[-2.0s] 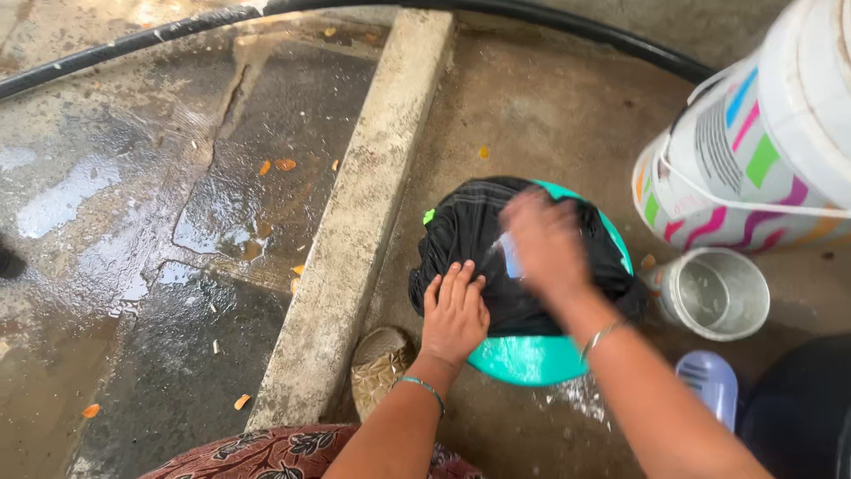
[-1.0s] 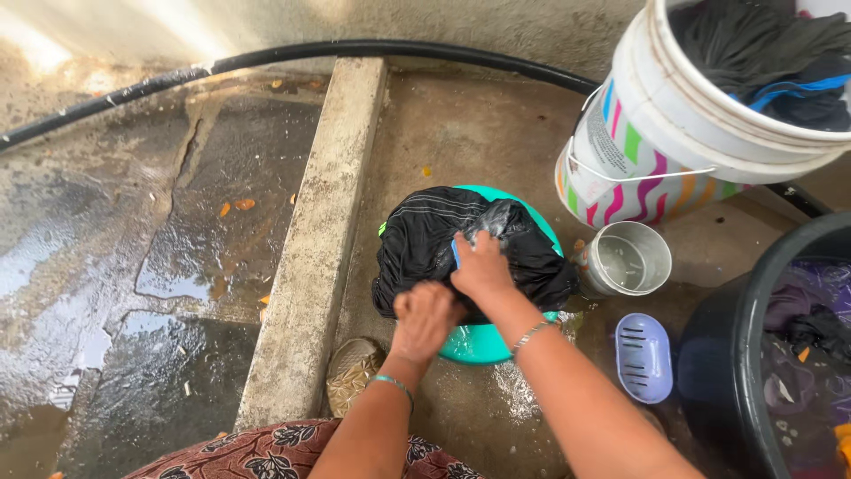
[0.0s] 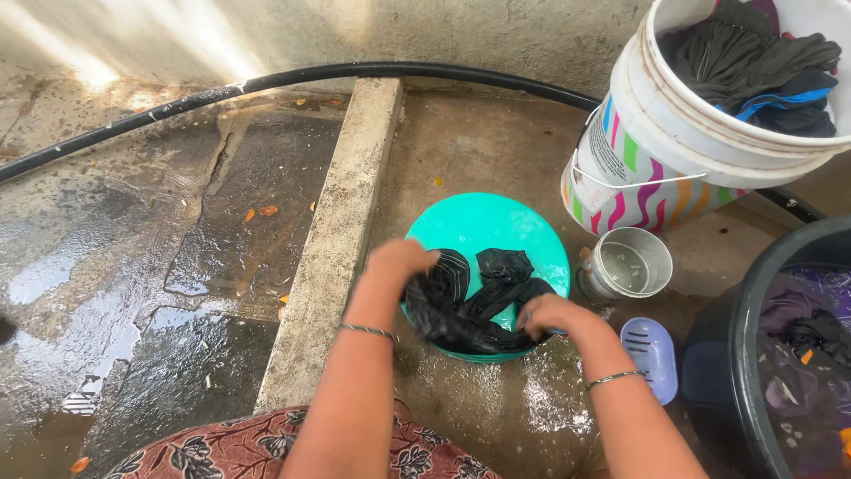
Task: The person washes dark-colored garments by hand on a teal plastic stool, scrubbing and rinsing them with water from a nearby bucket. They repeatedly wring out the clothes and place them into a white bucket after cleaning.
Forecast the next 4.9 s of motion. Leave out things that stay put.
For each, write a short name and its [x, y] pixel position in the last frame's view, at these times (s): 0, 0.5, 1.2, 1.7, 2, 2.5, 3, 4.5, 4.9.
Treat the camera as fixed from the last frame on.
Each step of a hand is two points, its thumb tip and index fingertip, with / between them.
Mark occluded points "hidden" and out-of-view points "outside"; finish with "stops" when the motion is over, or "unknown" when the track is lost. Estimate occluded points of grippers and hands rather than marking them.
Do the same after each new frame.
black garment with neon green marks: [472, 309] [470, 310] [446, 296] [446, 294] [464, 301] [448, 309] [452, 300] [440, 332] [451, 353]
blue soap bar: [557, 280] [555, 275] [543, 269] [534, 264] [528, 261] hidden hidden [644, 364] [644, 364]
left hand: [440, 249]/[420, 250] [425, 257]/[421, 247] [467, 291]/[459, 298] [470, 280]/[461, 290] [468, 273]/[461, 284] [501, 285]/[501, 278] [515, 281]/[514, 272] [519, 218]/[524, 253] [521, 272]/[521, 291]
right hand: [528, 323]/[520, 313] [540, 243]/[550, 244] [488, 243]/[487, 216] [506, 243]/[509, 223] [520, 272]/[521, 244] [525, 299]/[535, 267] [538, 290]/[545, 271] [542, 234]/[543, 245] [523, 262]/[531, 255]

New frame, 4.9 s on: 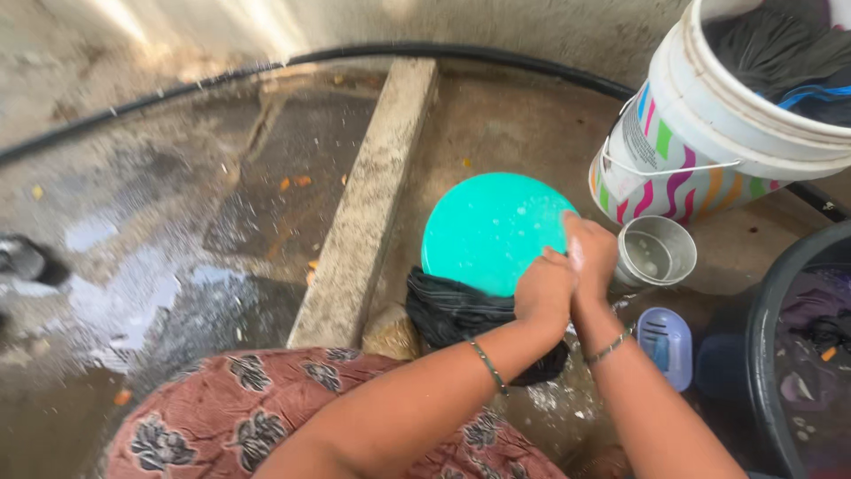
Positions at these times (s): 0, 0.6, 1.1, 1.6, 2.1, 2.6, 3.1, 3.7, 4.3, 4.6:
black garment with neon green marks: [476, 319] [472, 314] [475, 315] [488, 325] [497, 317] [526, 304] [527, 305] [521, 298] [483, 326] [481, 331]
left hand: [552, 247]/[550, 267] [549, 258]/[549, 268] [530, 231]/[533, 251] [512, 229]/[501, 212] [523, 234]/[533, 225] [513, 154]/[536, 136] [541, 202]/[546, 209] [552, 217]/[542, 214] [513, 233]/[518, 247] [526, 255]/[525, 263]
right hand: [556, 234]/[564, 229] [554, 227]/[550, 241] [537, 237]/[539, 242] [547, 349]/[555, 358] [556, 352]/[561, 353] [646, 255]/[635, 233] [571, 232]/[581, 216] [579, 200]/[570, 212] [507, 230]/[521, 235] [516, 224]/[518, 236]

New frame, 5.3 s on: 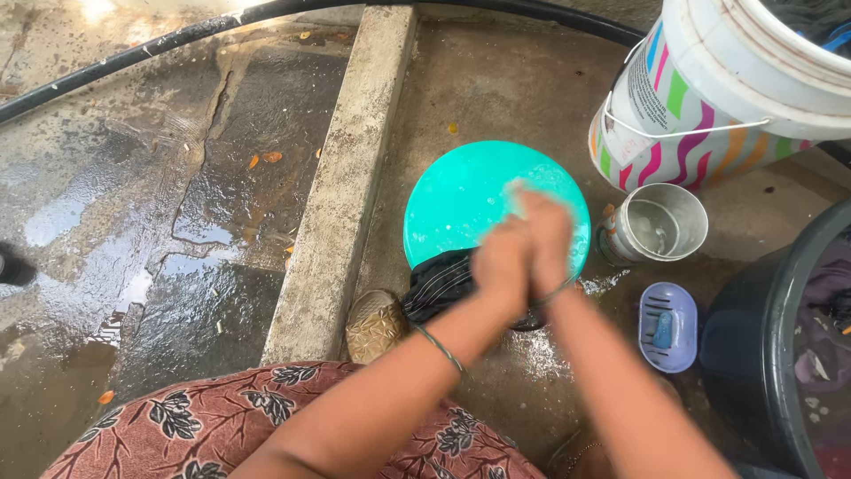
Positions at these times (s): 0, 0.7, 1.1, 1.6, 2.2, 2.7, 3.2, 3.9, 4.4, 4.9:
black garment with neon green marks: [455, 286] [514, 240] [554, 182] [506, 234] [512, 244] [501, 231] [504, 241] [510, 254] [507, 236] [509, 240]
left hand: [521, 226]/[521, 238] [499, 109]/[529, 121] [441, 62]/[466, 44] [455, 195]/[428, 202] [505, 198]/[487, 196] [507, 191]/[499, 205] [519, 190]/[513, 211] [502, 201]/[491, 209] [501, 201]/[493, 214] [511, 191]/[502, 207]
right hand: [516, 207]/[524, 224] [521, 336]/[508, 277] [519, 209]/[529, 168] [567, 190]/[585, 179] [528, 200]/[531, 203] [521, 205]/[518, 213] [531, 201]/[529, 208] [522, 200]/[530, 211] [515, 209]/[521, 219] [523, 197]/[521, 217]

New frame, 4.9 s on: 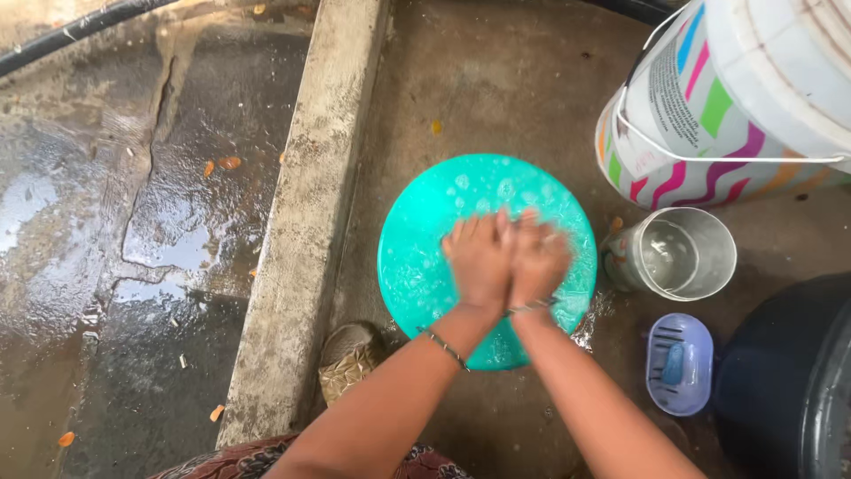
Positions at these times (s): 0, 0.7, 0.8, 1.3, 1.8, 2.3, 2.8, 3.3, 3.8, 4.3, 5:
black garment with neon green marks: [508, 267] [510, 274] [510, 269] [496, 254] [501, 270] [501, 277] [513, 273] [510, 265] [506, 261] [527, 301] [584, 305]
left hand: [511, 217]/[500, 231] [483, 219]/[464, 224] [487, 215]/[465, 219] [487, 208]/[455, 211] [486, 213]/[475, 223] [498, 212]/[492, 234] [496, 208]/[495, 218] [516, 238]/[500, 224] [510, 261]/[502, 227] [543, 253]/[534, 244] [533, 283]/[506, 246]
right hand: [525, 216]/[523, 237] [523, 224]/[530, 234] [527, 221]/[531, 224] [512, 230]/[521, 221] [513, 209]/[522, 211] [522, 217]/[522, 218] [529, 210]/[524, 222] [535, 223]/[535, 204] [525, 281]/[559, 262] [537, 337]/[594, 250] [686, 303]/[698, 266]

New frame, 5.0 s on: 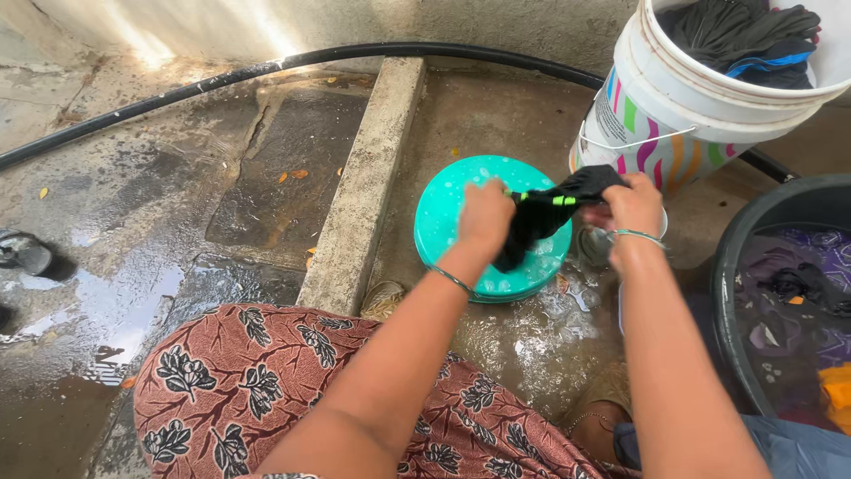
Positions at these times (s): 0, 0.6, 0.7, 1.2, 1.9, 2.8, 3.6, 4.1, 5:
black garment with neon green marks: [545, 213] [562, 177] [571, 164] [499, 228] [521, 123] [754, 73] [595, 150] [511, 191] [517, 202]
left hand: [514, 207]/[498, 186] [515, 226]/[520, 163] [539, 248]/[526, 175] [474, 252]/[463, 234] [510, 162]/[527, 127] [467, 242]/[465, 236] [455, 253]/[454, 239] [456, 253]/[453, 240] [470, 241]/[465, 233]
right hand: [597, 190]/[604, 176] [578, 166]/[595, 138] [596, 144]/[607, 116] [565, 205]/[564, 218] [565, 133]/[551, 130] [785, 103]/[816, 101] [721, 123]/[710, 110] [524, 211]/[533, 204] [572, 198]/[561, 195]

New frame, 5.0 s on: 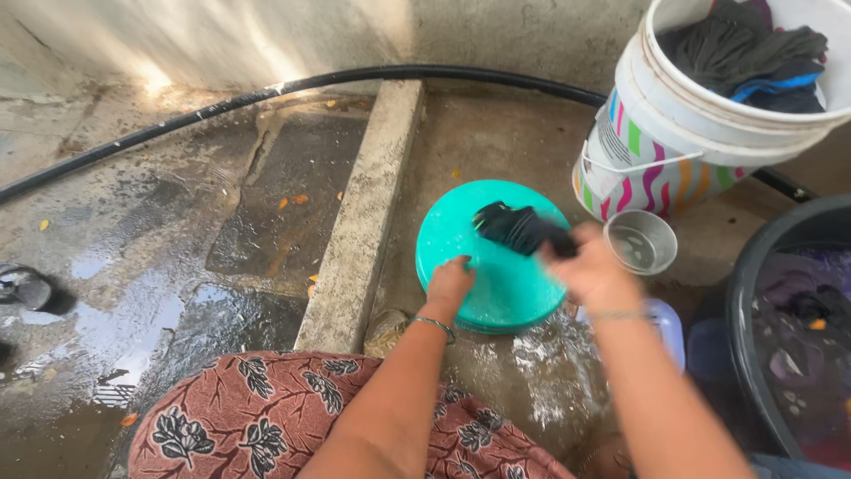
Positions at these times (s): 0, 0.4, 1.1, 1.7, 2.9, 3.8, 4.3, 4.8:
black garment with neon green marks: [524, 230] [566, 230] [688, 230] [495, 243] [793, 196] [779, 139] [549, 221] [554, 191]
left hand: [476, 269]/[470, 260] [469, 268]/[468, 267] [476, 277]/[472, 275] [474, 283]/[476, 276] [476, 281]/[474, 275] [472, 281]/[477, 279] [471, 289]/[476, 272] [475, 296]/[480, 275]

